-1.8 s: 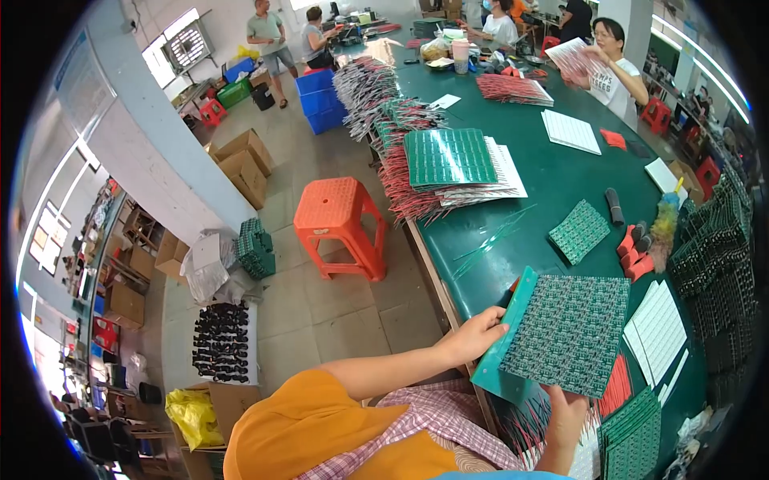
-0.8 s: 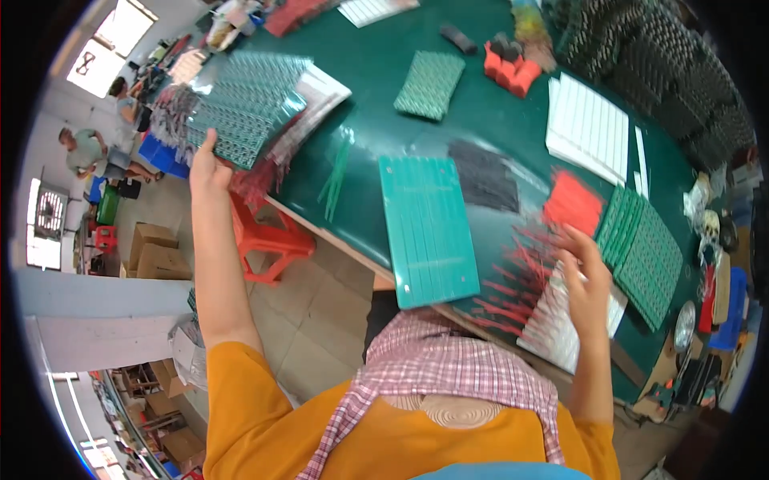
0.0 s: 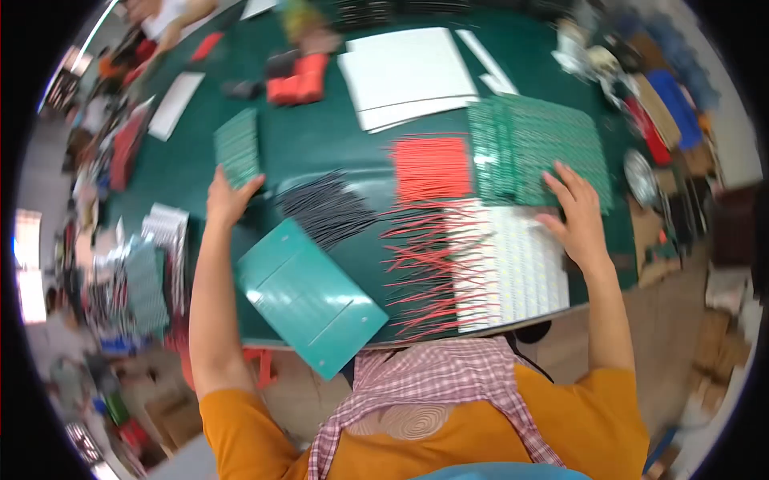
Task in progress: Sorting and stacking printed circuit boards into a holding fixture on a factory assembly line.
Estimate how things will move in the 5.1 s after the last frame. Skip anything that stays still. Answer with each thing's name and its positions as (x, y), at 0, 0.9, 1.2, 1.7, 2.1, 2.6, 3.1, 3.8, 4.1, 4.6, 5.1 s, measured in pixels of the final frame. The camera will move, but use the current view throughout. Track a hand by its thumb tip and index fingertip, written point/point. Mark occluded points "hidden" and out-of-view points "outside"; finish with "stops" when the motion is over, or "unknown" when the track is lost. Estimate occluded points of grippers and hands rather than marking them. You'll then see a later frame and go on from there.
large blue-green circuit board panel: (145, 286) (145, 286) (145, 286) (145, 285) (139, 292) (144, 292) (115, 332) (128, 344) (134, 347) (138, 365) (142, 381)
small green circuit board: (238, 148) (210, 231) (241, 278) (255, 291) stops
large green circuit board panel: (558, 152) (615, 132) (448, 82) (187, 233) (190, 235) (195, 239) (153, 275) (161, 318) (169, 307) (164, 434) (133, 356)
left hand: (265, 173)/(228, 160) (256, 268)/(204, 254) (276, 307)/(229, 294) (181, 285)/(189, 277) (173, 287)/(180, 286) (172, 289)/(175, 286) (159, 336)/(158, 329) (167, 349)/(165, 344) (170, 352)/(168, 346) unknown
right hand: (558, 218)/(568, 178) (657, 185)/(650, 164) (534, 121)/(512, 115) (222, 192)/(225, 183) (230, 192)/(228, 185) (237, 196)/(234, 192) (186, 229)/(191, 218) (183, 269)/(183, 258) (194, 260)/(194, 249) (187, 390)/(178, 388) (156, 309)/(155, 305)

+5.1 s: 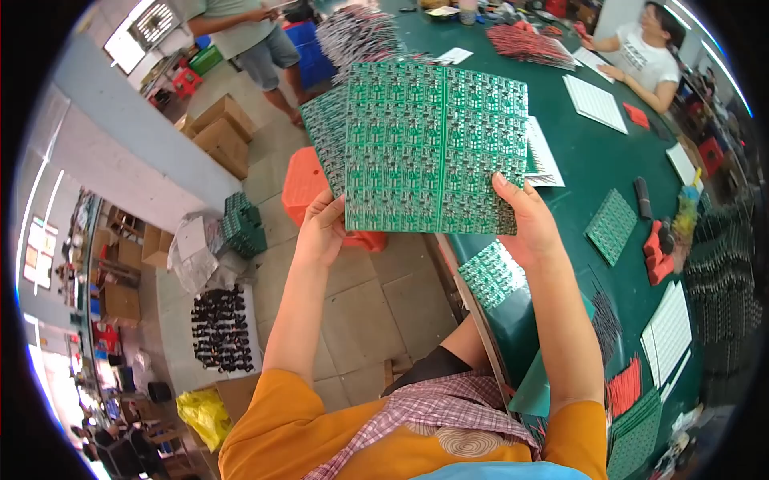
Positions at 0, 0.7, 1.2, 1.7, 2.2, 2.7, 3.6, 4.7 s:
large blue-green circuit board panel: (326, 132) (453, 109) (462, 120) (468, 75) (466, 132) stops
large green circuit board panel: (436, 149) (564, 193) (559, 191) (521, 175) (536, 186) (536, 186) (599, 179) (595, 174)
left hand: (345, 194)/(353, 184) (403, 123)/(408, 122) (416, 124)/(415, 123) (400, 111)/(397, 97) (473, 167)/(458, 128) (492, 211)/(518, 191) (556, 168)/(556, 170) (564, 189)/(571, 195)
right hand: (497, 179)/(483, 166) (600, 237)/(590, 228) (594, 234)/(585, 223) (562, 209)/(552, 198) (574, 222)/(569, 208) (566, 226)/(561, 209) (610, 215)/(612, 201) (566, 221)/(581, 197)

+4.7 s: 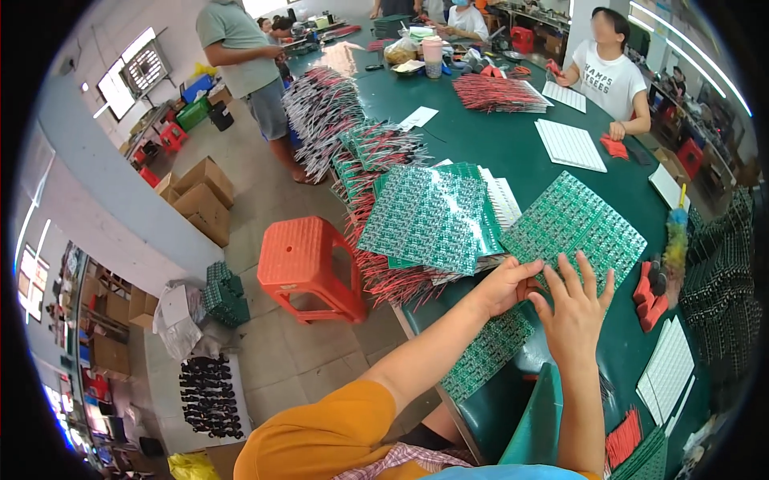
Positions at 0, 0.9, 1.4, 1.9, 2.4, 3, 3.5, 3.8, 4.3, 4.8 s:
small green circuit board: (487, 355) (487, 355) (487, 355) (487, 355) (487, 355) (487, 355) (487, 355) (487, 355) (493, 346) (492, 336)
large green circuit board panel: (573, 234) (585, 230) (584, 236) (586, 238) (585, 239) (601, 254) (583, 349) (621, 386) (616, 388) (622, 393)
left hand: (540, 258)/(548, 262) (536, 260)/(542, 263) (535, 259)/(540, 261) (536, 260)/(544, 259) (536, 260)/(536, 264) (549, 266)/(552, 270) (504, 382)/(515, 373) (473, 365)/(468, 317) (451, 337)/(450, 298) (456, 334)/(454, 301)
right hand: (543, 295)/(558, 266) (557, 296)/(563, 286) (546, 295)/(551, 286) (536, 298)/(542, 290) (532, 320)/(537, 313) (591, 403)/(614, 375) (615, 399)/(610, 382) (637, 431)/(635, 415) (631, 433)/(628, 415) (632, 437)/(628, 418)

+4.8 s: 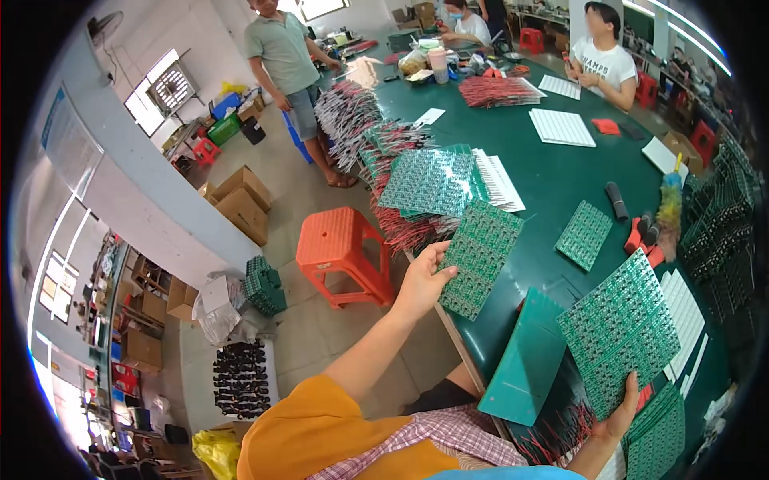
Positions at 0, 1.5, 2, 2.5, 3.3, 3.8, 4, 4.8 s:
small green circuit board: (479, 259) (588, 233) (584, 219) (582, 227) stops
large green circuit board panel: (620, 332) (643, 355) (643, 354) (637, 349) (571, 347) (606, 329) (590, 334) (557, 348)
left hand: (457, 271)/(454, 245) (592, 252)/(572, 209) (587, 237)/(564, 203) (614, 258)/(604, 246) (539, 330)/(559, 321) (484, 276)/(495, 268) (470, 283)/(486, 280) (478, 288)/(473, 267)
right hand: (637, 376)/(631, 361) (651, 397)/(650, 385) (649, 395)/(648, 383) (644, 389)/(643, 376) (590, 372)/(573, 349) (603, 339)/(595, 327) (593, 344)/(578, 333) (559, 354)/(576, 338)

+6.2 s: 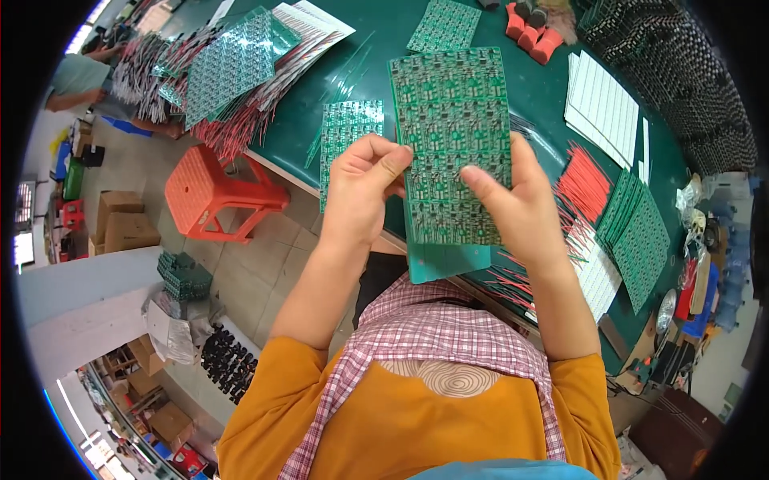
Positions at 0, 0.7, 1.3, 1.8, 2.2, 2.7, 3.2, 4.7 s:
large green circuit board panel: (453, 146) (471, 82) (449, 27) (439, 28) stops
small green circuit board: (351, 130) (351, 130) (351, 130) (345, 155) (308, 188) (504, 140) (472, 163) (457, 103)
thin green board edge strip: (400, 150) (343, 41) hidden hidden hidden hidden hidden hidden
left hand: (403, 147)/(403, 158) (349, 59)/(348, 67) (324, 162)/(306, 142) (340, 180)/(294, 147) (309, 187)/(303, 169) (342, 134)/(325, 97) (422, 210)/(405, 171) (315, 114)/(317, 116)
right hand: (470, 167)/(474, 137) (488, 81)/(479, 71) (464, 37)/(472, 32) (405, 94)/(400, 82) (367, 177)/(357, 158) (503, 123)/(500, 113) (470, 157)/(484, 145) (488, 112)/(478, 96)

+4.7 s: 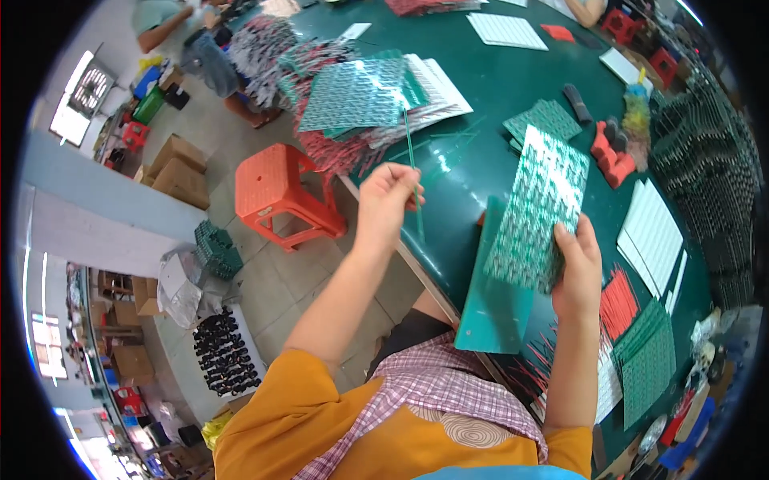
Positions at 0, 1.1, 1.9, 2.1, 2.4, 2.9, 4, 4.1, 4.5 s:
small green circuit board: (537, 210) (538, 135) (536, 130) (536, 130) (536, 130) (536, 130) hidden hidden hidden
large green circuit board panel: (649, 370) (649, 370) (638, 366) (639, 374) (647, 376) (554, 303) (525, 260) stops
left hand: (416, 174)/(415, 176) (514, 121)/(499, 118) (555, 208)/(560, 186) (557, 255)/(569, 232) (535, 289)/(548, 266) (532, 287)/(540, 267) (446, 224)/(478, 223) stops
right hand: (557, 223)/(552, 206) (548, 128)/(566, 138) (639, 392)/(647, 407) (639, 397)/(646, 411) (653, 410)/(651, 405) (595, 330)/(587, 309) (533, 261)/(546, 247) stops

